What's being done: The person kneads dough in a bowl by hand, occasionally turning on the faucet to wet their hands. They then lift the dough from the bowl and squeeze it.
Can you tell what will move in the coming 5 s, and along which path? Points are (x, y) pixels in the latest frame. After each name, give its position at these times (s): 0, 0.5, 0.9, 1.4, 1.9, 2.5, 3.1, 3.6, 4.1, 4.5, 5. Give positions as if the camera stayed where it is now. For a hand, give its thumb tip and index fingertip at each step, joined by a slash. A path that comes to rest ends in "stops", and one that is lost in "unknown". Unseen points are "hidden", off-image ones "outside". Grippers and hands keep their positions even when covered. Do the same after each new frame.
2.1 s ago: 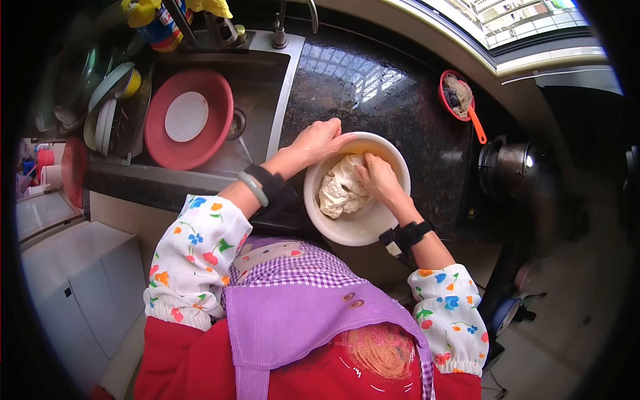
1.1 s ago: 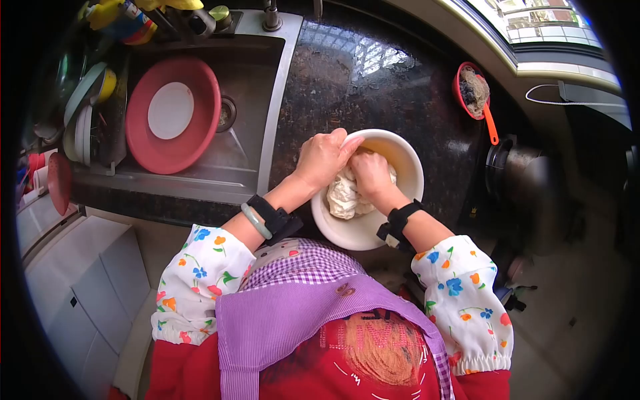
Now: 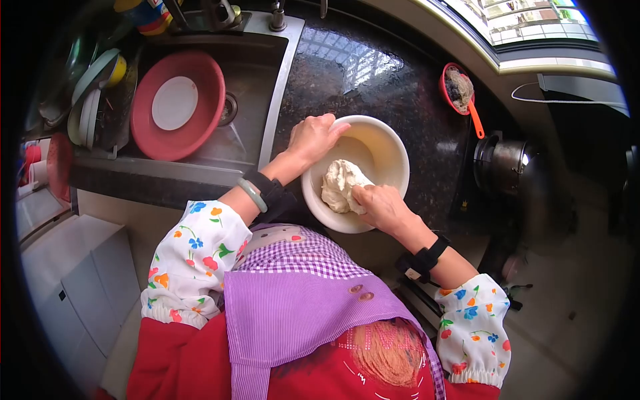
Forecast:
white dough: (345, 187) (340, 180) (345, 173) (343, 192) (348, 181) (339, 171) (334, 186) (334, 186) (336, 176) (340, 173) (345, 193)
white mixing bowl: (355, 174) (356, 170) (354, 175) (352, 173) (353, 169) (358, 170) (350, 187) (348, 180) (352, 171) stops
left hand: (348, 127)/(329, 131) (346, 128)/(327, 135) (347, 126)/(326, 130) (344, 124)/(322, 129) (341, 125)/(323, 134) (323, 136)/(309, 149) (349, 136)/(326, 139) (337, 135)/(318, 146) (336, 124)/(317, 135) (340, 121)/(321, 131) (340, 123)/(322, 134)
right hand: (363, 206)/(363, 198) (342, 158)/(342, 160) (360, 169)/(362, 157) (356, 196)/(354, 178) (360, 193)/(355, 188) (343, 159)/(334, 147) (342, 171)/(350, 154) (340, 189)/(338, 184) (337, 162)/(333, 150) (338, 139)/(346, 133) (362, 204)/(361, 197)

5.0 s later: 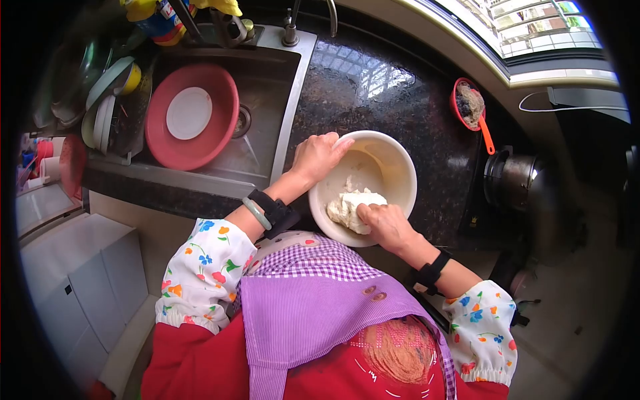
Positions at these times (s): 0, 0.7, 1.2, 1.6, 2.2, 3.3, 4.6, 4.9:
white dough: (354, 210) (345, 184) (341, 195) (336, 210) (339, 187) (352, 192) (342, 207) (344, 211)
white mixing bowl: (363, 188) (362, 187) (355, 197) (354, 189) (355, 189) (361, 189) (357, 202) (356, 200)
left hand: (350, 142)/(332, 151) (341, 143)/(324, 156) (343, 152)/(327, 153) (334, 150)/(323, 150) (337, 147)/(325, 146) (336, 154)/(326, 157) (351, 157)/(337, 155) (348, 159)/(335, 159)
right hand: (370, 221)/(370, 215) (354, 178)/(345, 155) (345, 179)/(352, 166) (350, 229)/(351, 217) (344, 176)/(338, 158) (348, 192)/(344, 181) (359, 210)/(365, 197) (356, 222)/(356, 221)

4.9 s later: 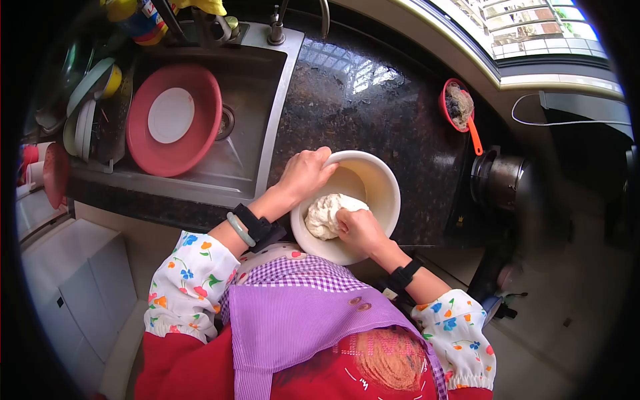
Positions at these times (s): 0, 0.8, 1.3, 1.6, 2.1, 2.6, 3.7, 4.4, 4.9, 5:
white dough: (332, 216) (334, 197) (327, 227) (327, 211) (324, 197) (331, 206) (326, 200) (337, 231) (334, 201) (334, 200)
white mixing bowl: (345, 207) (347, 199) (345, 209) (345, 203) (344, 189) (342, 205) (344, 201) stops
left hand: (336, 165)/(322, 164) (329, 155)/(315, 157) (330, 166)/(317, 165) (331, 167)/(317, 169) (307, 168)/(299, 175) (328, 162)/(310, 158) (323, 160)/(311, 161) (325, 164)/(313, 163) stops
right hand: (344, 228)/(345, 226) (356, 182)/(355, 170) (347, 239)/(345, 230) (335, 205)/(333, 201) (338, 189)/(330, 168) (344, 192)/(351, 176) (339, 193)/(337, 183) (348, 242)/(349, 229) (334, 188)/(326, 171) (335, 182)/(326, 166)

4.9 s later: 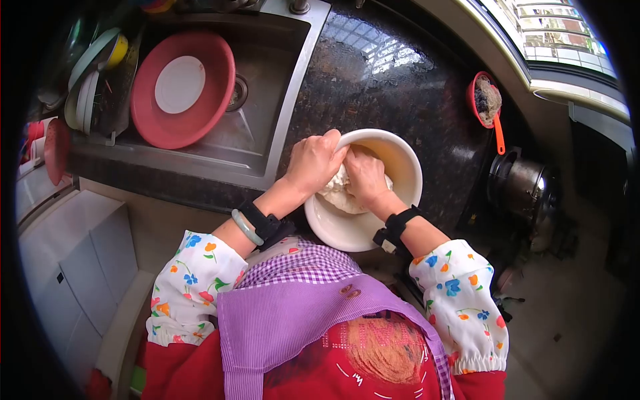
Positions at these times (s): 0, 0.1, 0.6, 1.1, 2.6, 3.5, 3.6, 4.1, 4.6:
white dough: (350, 186) (350, 185) (348, 183) (340, 187) (342, 193) (347, 180) (342, 168) (360, 174) (418, 158)
white mixing bowl: (363, 190) (365, 187) (364, 184) (364, 185) (365, 183) (361, 180) (361, 180) (359, 166) (376, 184)
left hand: (347, 147)/(333, 148) (346, 146)/(332, 148) (337, 148)/(322, 152) (335, 148)/(321, 155) (333, 146)/(319, 149) (329, 146)/(315, 148) (329, 146)/(315, 148) (328, 132)/(312, 133) (396, 124)/(387, 114)
right hand: (351, 172)/(344, 154) (353, 166)/(346, 148) (361, 188)/(373, 162) (342, 210)/(342, 191) (345, 211)/(357, 186) (347, 199)/(333, 159) (341, 187)/(330, 152) (353, 175)/(365, 145) (424, 185)/(452, 163)

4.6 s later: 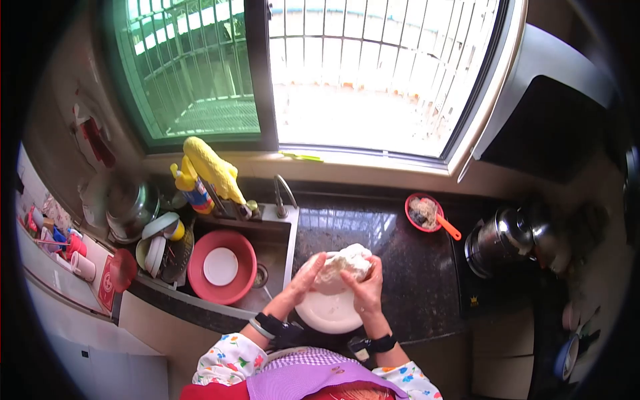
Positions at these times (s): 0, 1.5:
left hand: (320, 254)/(328, 256) (358, 281)/(344, 252)
right hand: (340, 275)/(359, 260) (330, 285)/(338, 265)

